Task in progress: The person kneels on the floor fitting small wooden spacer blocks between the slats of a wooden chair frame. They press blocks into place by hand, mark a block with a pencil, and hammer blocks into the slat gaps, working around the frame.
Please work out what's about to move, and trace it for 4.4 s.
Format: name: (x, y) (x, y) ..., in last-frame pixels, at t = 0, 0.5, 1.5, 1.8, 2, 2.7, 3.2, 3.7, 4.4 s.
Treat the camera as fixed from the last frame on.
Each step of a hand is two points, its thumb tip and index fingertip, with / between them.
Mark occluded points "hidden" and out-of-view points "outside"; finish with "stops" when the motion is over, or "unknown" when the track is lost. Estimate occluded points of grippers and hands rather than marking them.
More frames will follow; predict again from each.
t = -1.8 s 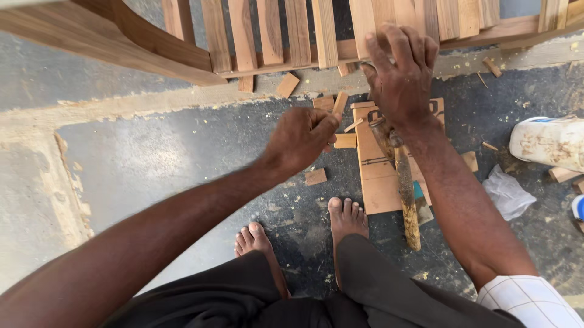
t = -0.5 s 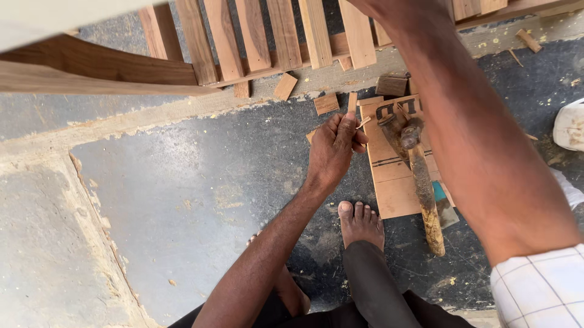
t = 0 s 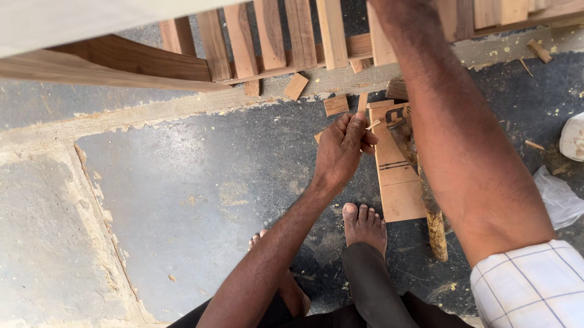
small light wooden spacer block: (362, 104) (364, 55) (357, 45) (357, 43) (358, 43) (358, 41) (358, 43) (357, 42) (357, 50)
pale wooden slat: hidden (396, 25) (381, 15) (380, 10) (384, 10) (377, 4) (372, 7) (371, 4) (370, 2)
left hand: (359, 113)/(368, 132) (364, 71)/(375, 83) (359, 58)/(372, 72) (360, 55)/(373, 73) (359, 55)/(374, 69) (360, 53)/(373, 72) (359, 54)/(373, 75) (358, 54)/(370, 70) (357, 64)/(369, 77)

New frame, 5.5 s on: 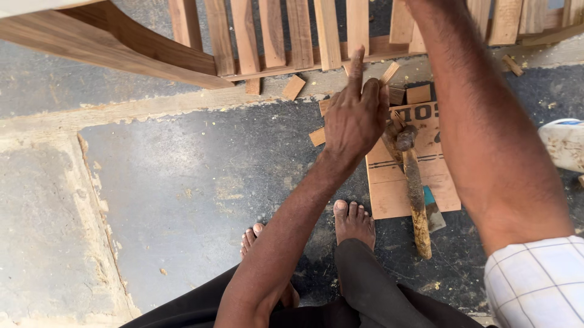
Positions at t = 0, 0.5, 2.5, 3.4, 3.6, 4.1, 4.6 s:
small light wooden spacer block: (389, 74) (380, 78) (388, 73) (406, 110) (401, 110) (413, 128) (405, 125)
pale wooden slat: (358, 26) (359, 44) (361, 29) stops
left hand: (382, 88)/(369, 92) (379, 89)/(364, 93) (389, 83)/(386, 87) (401, 123)/(402, 105) (392, 124)/(410, 122) (395, 135)/(418, 151) (390, 133)/(409, 141)
right hand: (386, 4)/(395, 2) (341, 147)/(346, 142) outside (413, 118)/(417, 96) (420, 116)/(417, 96) (441, 117)/(424, 100) (421, 120)/(409, 101)

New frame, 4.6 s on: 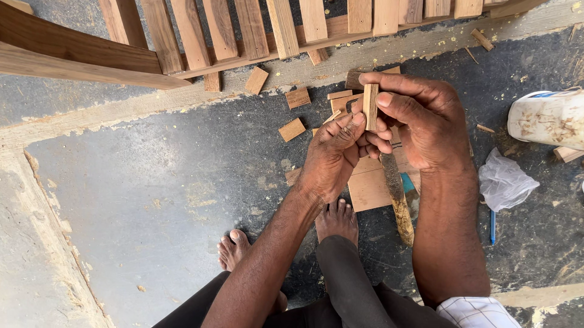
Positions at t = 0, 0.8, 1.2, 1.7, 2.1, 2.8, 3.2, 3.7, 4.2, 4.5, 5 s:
small light wooden spacer block: (370, 107) (346, 59) (357, 58) (386, 88) (399, 91) (381, 75) (370, 83) (347, 57) (349, 65) (362, 84) (342, 48)
tan wooden slat: (360, 16) outside outside stops
left hand: (356, 117)/(377, 123) (348, 74)/(359, 79) (360, 76)/(366, 76) (385, 107)/(368, 88) (387, 118)/(375, 99) (360, 98)/(359, 83) (361, 98)/(346, 72) (352, 67)/(362, 74) (347, 76)/(352, 58) (351, 88)/(357, 64) (344, 59)/(356, 61)

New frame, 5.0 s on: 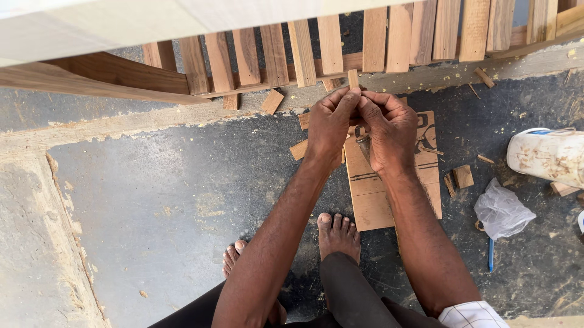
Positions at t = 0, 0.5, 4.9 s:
small light wooden spacer block: (353, 81) (349, 71) (373, 93)
left hand: (355, 91)/(365, 93) (350, 79)/(360, 85) (372, 100)/(380, 107)
right hand: (364, 100)/(359, 94) (359, 89)/(354, 85) unknown

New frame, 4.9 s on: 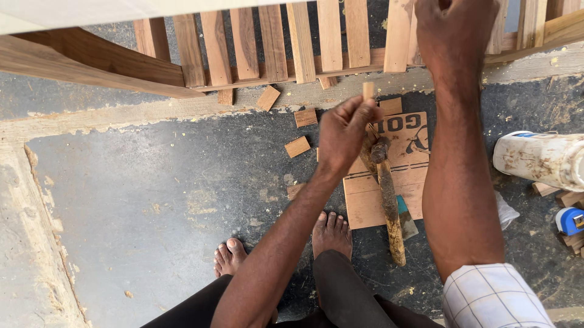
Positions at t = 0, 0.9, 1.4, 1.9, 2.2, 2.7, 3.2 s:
small light wooden spacer block: (369, 94) (369, 66) (365, 85) (354, 76) (347, 76) (345, 71) (344, 71)
left hand: (368, 101)/(375, 108) (373, 76)/(381, 83) (369, 94)/(376, 92) (356, 88)/(362, 85) (349, 86)/(357, 86) (348, 81)/(354, 82) (346, 81)/(352, 81)

